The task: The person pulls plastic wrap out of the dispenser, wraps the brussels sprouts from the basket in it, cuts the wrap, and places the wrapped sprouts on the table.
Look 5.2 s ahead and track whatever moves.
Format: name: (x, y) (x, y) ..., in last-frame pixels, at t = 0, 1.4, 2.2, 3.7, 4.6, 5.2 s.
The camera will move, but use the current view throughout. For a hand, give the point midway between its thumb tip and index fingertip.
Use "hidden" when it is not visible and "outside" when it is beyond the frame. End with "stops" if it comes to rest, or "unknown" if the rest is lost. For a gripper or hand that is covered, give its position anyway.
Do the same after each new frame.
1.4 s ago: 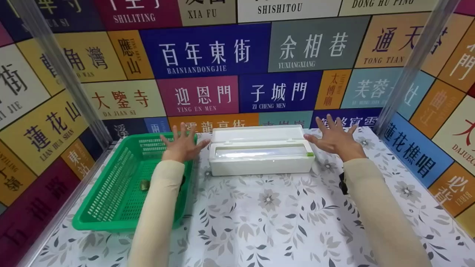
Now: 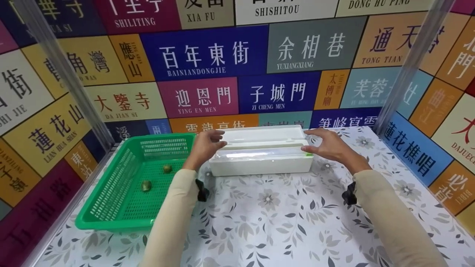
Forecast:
clear plastic wrap sheet: (260, 154) (259, 154) (260, 149) (261, 142) (261, 139) (262, 135)
left hand: (231, 136) (226, 155) (225, 145) (223, 132) (222, 124) (221, 116)
right hand: (307, 137) (302, 153) (303, 144) (308, 127) (312, 117) (316, 111)

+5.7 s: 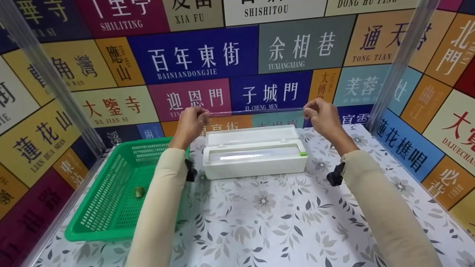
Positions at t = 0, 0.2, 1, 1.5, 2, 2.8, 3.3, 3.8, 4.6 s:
clear plastic wrap sheet: (256, 134) (256, 133) (256, 125) (257, 121) (257, 120) (257, 120) (257, 120) (257, 121) (259, 141)
left hand: (214, 112) (213, 109) (211, 95) (210, 88) (208, 87) (209, 86) (208, 87) (208, 89) (207, 138)
right hand: (311, 106) (312, 103) (315, 89) (318, 82) (318, 80) (318, 80) (319, 80) (321, 80) (328, 125)

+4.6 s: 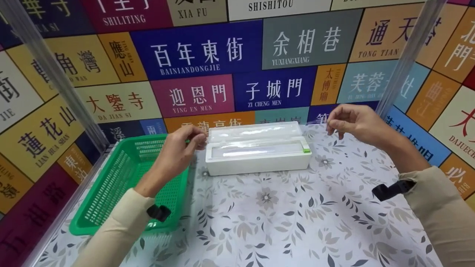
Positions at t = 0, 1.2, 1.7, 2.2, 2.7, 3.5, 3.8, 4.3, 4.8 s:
clear plastic wrap sheet: (263, 138) (263, 189) (264, 192) stops
left hand: (210, 134) (220, 223) (220, 227) (227, 224) (226, 222) (223, 223) (225, 219) (223, 201) (186, 147)
right hand: (332, 122) (327, 215) (323, 219) (318, 215) (317, 212) (317, 216) (316, 215) (317, 212) (317, 211)

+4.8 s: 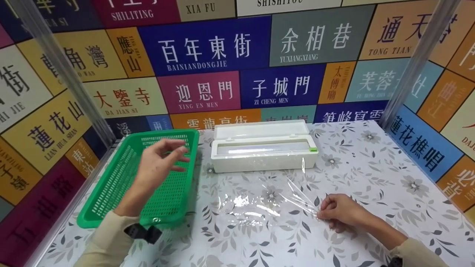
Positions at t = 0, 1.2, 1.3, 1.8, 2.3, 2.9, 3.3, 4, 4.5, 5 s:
green brussels sprout: (169, 165) (169, 165) (169, 165) (169, 165) (172, 167) (172, 166) (169, 153) (175, 132) (188, 121) (209, 122)
left hand: (192, 143) (163, 127) (162, 132) (165, 147) (174, 158) (177, 163) (175, 151) (180, 127) (193, 116) (213, 118)

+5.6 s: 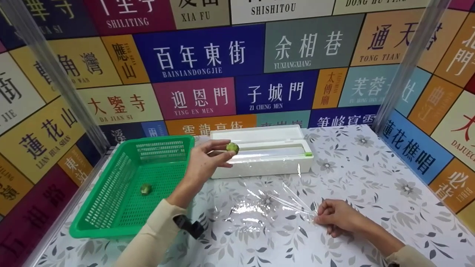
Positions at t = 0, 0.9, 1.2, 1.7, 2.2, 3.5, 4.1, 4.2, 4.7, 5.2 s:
green brussels sprout: (232, 149) (261, 186) (265, 198) (268, 211) (269, 219) stops
left hand: (237, 144) (265, 183) (269, 194) (273, 207) (273, 215) (242, 219) (232, 228) (232, 226) (231, 222) (231, 217)

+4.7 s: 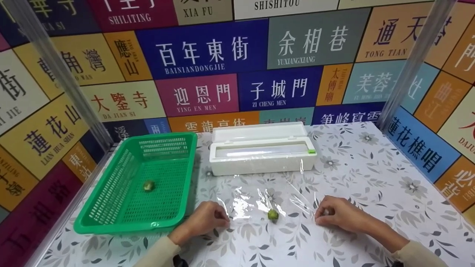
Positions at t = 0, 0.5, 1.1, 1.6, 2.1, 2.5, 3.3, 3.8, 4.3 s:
left hand: (234, 219) (233, 214) (234, 209) (234, 206) (234, 205) (248, 204) (275, 205) stops
right hand: (321, 217) (320, 211) (318, 206) (319, 205) (318, 206) (304, 199) (281, 205) (278, 206) (277, 207)

